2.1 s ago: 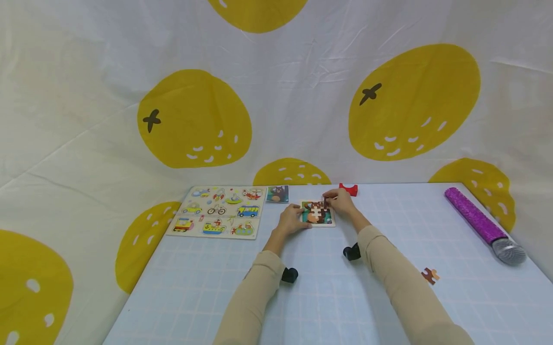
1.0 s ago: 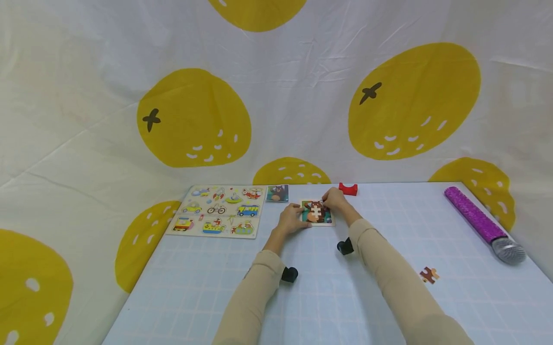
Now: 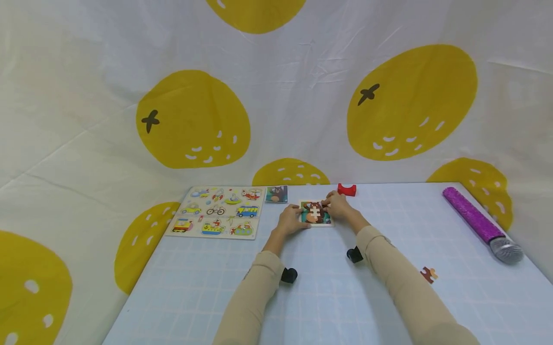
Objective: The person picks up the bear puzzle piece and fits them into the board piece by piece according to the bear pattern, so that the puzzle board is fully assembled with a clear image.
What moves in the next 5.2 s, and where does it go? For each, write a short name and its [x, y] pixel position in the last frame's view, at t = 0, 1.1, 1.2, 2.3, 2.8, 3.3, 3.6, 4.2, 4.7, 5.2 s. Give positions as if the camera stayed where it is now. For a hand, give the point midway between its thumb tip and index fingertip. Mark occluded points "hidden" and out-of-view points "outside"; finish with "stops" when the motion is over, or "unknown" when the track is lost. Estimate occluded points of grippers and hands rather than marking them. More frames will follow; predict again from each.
brown and tan bear jigsaw piece: [429, 274] [429, 274] [429, 274] [429, 274] [426, 273] [396, 240] [375, 221] [344, 197] [332, 197] [321, 202]

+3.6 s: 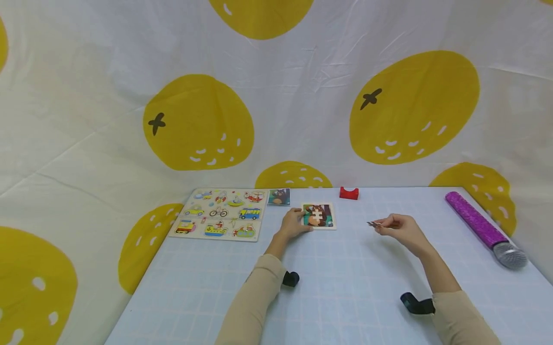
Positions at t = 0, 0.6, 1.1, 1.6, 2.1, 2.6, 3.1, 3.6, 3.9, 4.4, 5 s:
brown and tan bear jigsaw piece: [377, 224] [346, 200] [334, 200] [323, 205] [319, 209] [317, 210] [316, 212] stops
right hand: [379, 230] [346, 198] [334, 197] [326, 205] [318, 208] [317, 209] [315, 215] stops

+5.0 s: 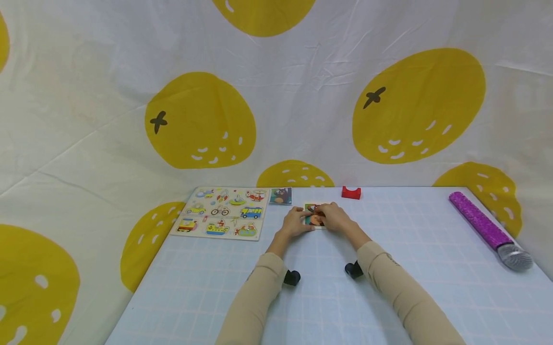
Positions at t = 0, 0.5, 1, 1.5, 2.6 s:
right hand: [316, 218] [319, 218] [321, 218] [325, 224] [327, 231]

